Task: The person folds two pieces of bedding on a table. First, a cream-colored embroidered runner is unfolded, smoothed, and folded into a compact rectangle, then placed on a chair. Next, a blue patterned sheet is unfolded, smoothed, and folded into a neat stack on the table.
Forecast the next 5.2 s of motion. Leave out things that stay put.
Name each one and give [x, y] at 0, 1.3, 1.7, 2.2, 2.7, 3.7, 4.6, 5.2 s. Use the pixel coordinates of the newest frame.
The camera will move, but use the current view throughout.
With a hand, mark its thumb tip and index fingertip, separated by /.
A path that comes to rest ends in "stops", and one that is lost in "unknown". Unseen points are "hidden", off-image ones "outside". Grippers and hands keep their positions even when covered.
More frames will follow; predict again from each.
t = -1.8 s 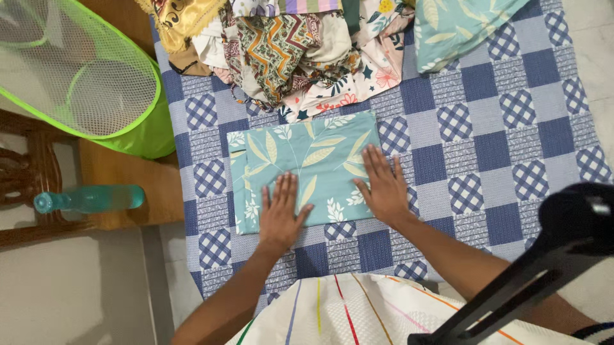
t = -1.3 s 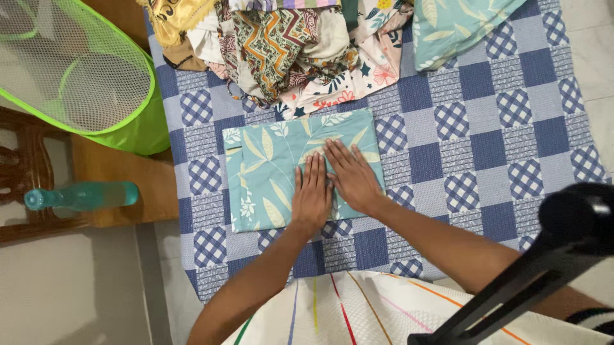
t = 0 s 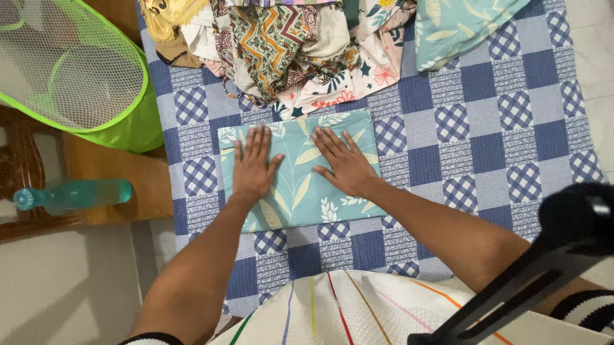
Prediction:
folded teal leaf-print cloth: [301, 172] [301, 172] [301, 172] [301, 172] [297, 172] [342, 206] [328, 214] [304, 221]
left hand: [282, 154]/[267, 127] [237, 224]/[218, 201] [315, 251]/[307, 217] [270, 253]/[254, 228] [241, 223]/[207, 224] [291, 273]/[287, 264] [355, 271]/[347, 249] [287, 248]/[278, 229]
right hand: [315, 169]/[314, 136] [342, 183]/[345, 154] [330, 236]/[329, 205] [364, 242]/[371, 211] [367, 208]/[382, 200] [419, 237]/[418, 231] [381, 260]/[379, 239] [301, 289]/[304, 277]

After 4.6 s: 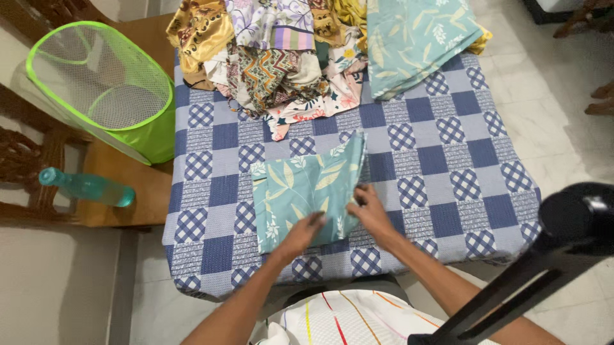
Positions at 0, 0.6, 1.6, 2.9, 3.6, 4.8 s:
folded teal leaf-print cloth: [311, 196] [289, 202] [287, 208] [290, 204] [294, 201] [295, 201]
left hand: [325, 219]/[322, 213] [271, 207]/[266, 196] [261, 218]/[257, 206] [287, 184]/[279, 170] [274, 173]/[272, 171] [269, 218]/[263, 231]
right hand: [346, 208]/[347, 197] [279, 232]/[283, 227] [298, 177]/[297, 148] [299, 149]/[300, 165] [301, 144]/[310, 156] [299, 162]/[310, 158]

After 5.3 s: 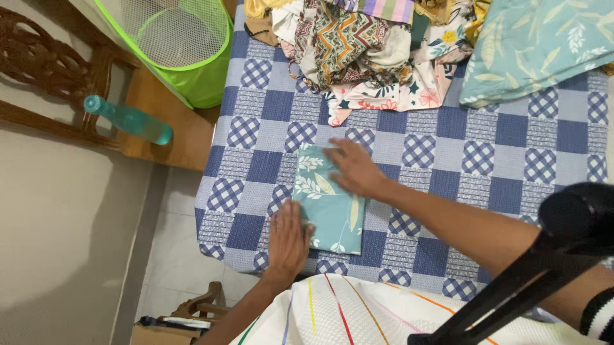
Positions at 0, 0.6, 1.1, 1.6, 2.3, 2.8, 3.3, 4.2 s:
left hand: [312, 224]/[294, 202] [326, 234]/[303, 204] [324, 232]/[302, 202] [329, 178]/[315, 151] [327, 181]/[315, 154] [315, 219]/[315, 186] [316, 240]/[310, 208] [313, 251]/[305, 213]
right hand: [327, 177]/[324, 148] [305, 195]/[302, 155] [304, 194]/[302, 158] [329, 178]/[334, 148] [328, 179]/[333, 149] [326, 203]/[323, 176] [321, 233]/[324, 202] [327, 246]/[328, 214]

